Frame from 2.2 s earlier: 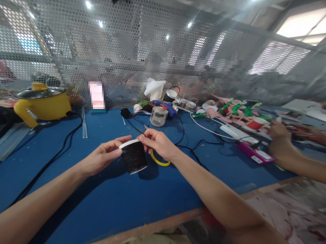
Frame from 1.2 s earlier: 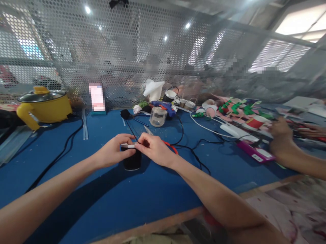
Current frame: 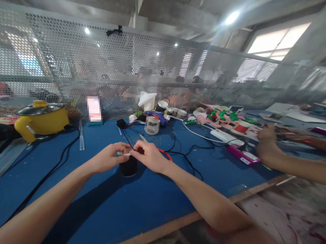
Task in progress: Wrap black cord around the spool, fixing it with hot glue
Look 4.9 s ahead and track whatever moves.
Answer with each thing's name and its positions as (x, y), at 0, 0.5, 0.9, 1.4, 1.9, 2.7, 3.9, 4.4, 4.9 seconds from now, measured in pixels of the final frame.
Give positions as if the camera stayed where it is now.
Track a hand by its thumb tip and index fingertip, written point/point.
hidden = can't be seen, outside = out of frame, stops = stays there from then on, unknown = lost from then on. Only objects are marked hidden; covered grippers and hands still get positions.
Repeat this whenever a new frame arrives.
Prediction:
white spool wrapped in black cord: (128, 166) (128, 163) (127, 164) (127, 164) (128, 164) (128, 156) (130, 152) stops
blue hot glue gun: (159, 117) (159, 117) (158, 116) (157, 111) (164, 115) (152, 144) (150, 148) (148, 150) (150, 148)
left hand: (130, 157)/(128, 160) (129, 155)/(126, 159) (129, 156)/(126, 160) (130, 156)/(125, 161) (129, 156)/(125, 160) (127, 149)/(126, 153) (128, 149)/(126, 154) (128, 150)/(130, 142) (128, 151)/(131, 142)
right hand: (130, 151)/(136, 154) (160, 107)/(163, 113) (156, 118)/(158, 121) (157, 116)/(159, 119) (158, 125)/(156, 123) (148, 151)/(152, 159) (147, 154)/(150, 160) (146, 157)/(149, 162) (147, 155)/(148, 157)

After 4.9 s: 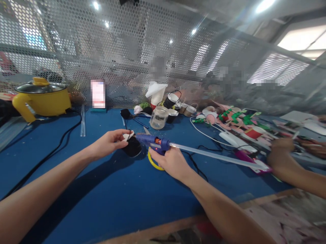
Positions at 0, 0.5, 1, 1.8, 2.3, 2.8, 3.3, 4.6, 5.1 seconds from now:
blue hot glue gun: (154, 142) (153, 144) (155, 142) (156, 139) (154, 142) (156, 140) (158, 133) (167, 108) (167, 108)
right hand: (150, 149)/(151, 151) (150, 149)/(150, 153) (151, 149)/(154, 156) (151, 147)/(157, 155) (150, 149)/(155, 156) (151, 148)/(157, 156) (153, 143)/(155, 147) (154, 111)/(157, 119) (125, 125)/(130, 133)

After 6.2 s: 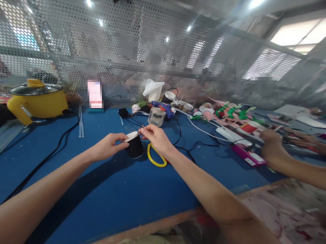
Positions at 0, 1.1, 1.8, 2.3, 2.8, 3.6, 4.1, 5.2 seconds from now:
white spool wrapped in black cord: (134, 146) (137, 149) (133, 157) (134, 151) (133, 152) (132, 148) (131, 148) hidden
blue hot glue gun: (163, 107) (163, 107) (163, 107) (163, 107) (163, 107) (163, 108) (165, 99) (151, 139)
left hand: (129, 144)/(127, 148) (130, 145)/(132, 148) (136, 149)/(131, 152) (134, 148)/(130, 150) (133, 143)/(130, 147) (130, 142)/(127, 145) (130, 142)/(127, 145) unknown
right hand: (141, 129)/(141, 132) (141, 131)/(142, 134) (135, 138)/(138, 141) (137, 137)/(140, 141) (135, 140)/(137, 143) (161, 104)/(165, 111) (159, 106)/(161, 108) (149, 147)/(149, 150)

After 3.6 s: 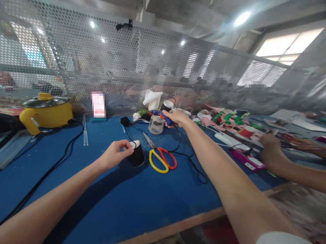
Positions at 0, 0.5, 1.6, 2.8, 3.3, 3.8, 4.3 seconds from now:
blue hot glue gun: (164, 116) (165, 108) (154, 145) (155, 144) (156, 143) stops
right hand: (162, 112)/(165, 118) (160, 114)/(161, 116) (152, 153)/(152, 156) (152, 152)/(153, 155) (153, 152)/(155, 156) (154, 149)/(157, 155) (154, 149)/(158, 157)

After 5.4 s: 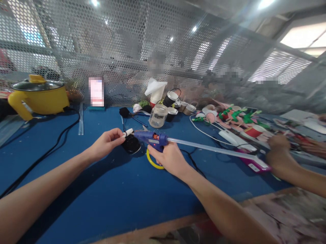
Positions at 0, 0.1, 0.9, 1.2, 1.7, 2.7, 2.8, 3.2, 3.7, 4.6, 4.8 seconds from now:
blue hot glue gun: (152, 139) (152, 140) (155, 135) (154, 134) (155, 133) (157, 133) (160, 129) (168, 109) (165, 108) stops
right hand: (149, 146)/(151, 150) (148, 147)/(150, 151) (151, 143)/(155, 152) (151, 142)/(154, 149) (151, 141)/(155, 148) (152, 142)/(155, 150) (155, 138)/(160, 146) (164, 113)/(164, 118) (161, 102)/(164, 108) (131, 128)/(129, 132) (139, 128)/(139, 131)

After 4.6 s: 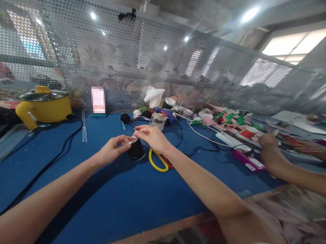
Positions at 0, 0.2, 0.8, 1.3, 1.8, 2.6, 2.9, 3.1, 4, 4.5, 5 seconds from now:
white spool wrapped in black cord: (135, 149) (137, 150) (140, 154) (141, 155) (140, 155) (137, 158) (138, 157) (138, 158) (138, 151) (137, 151) (133, 146)
blue hot glue gun: (165, 113) (165, 113) (165, 113) (165, 113) (165, 113) (165, 113) (165, 113) (165, 113) (166, 113) (166, 104) (156, 136)
left hand: (133, 144)/(129, 148) (134, 144)/(129, 147) (135, 148)/(132, 150) (135, 148)/(132, 150) (133, 148)/(132, 149) (139, 150)/(136, 153) (139, 150)/(138, 152) (139, 150)/(137, 152) (135, 148)/(130, 150) (134, 147)/(129, 150) (131, 142)/(127, 145)
right hand: (135, 133)/(133, 137) (142, 133)/(142, 136) (148, 135)/(148, 138) (144, 137)/(148, 141) (144, 139)/(147, 142) (140, 144)/(143, 147) (141, 144)/(144, 148) (139, 145)/(143, 150) (164, 111)/(169, 115) (164, 113)/(165, 114) (152, 146)/(154, 150)

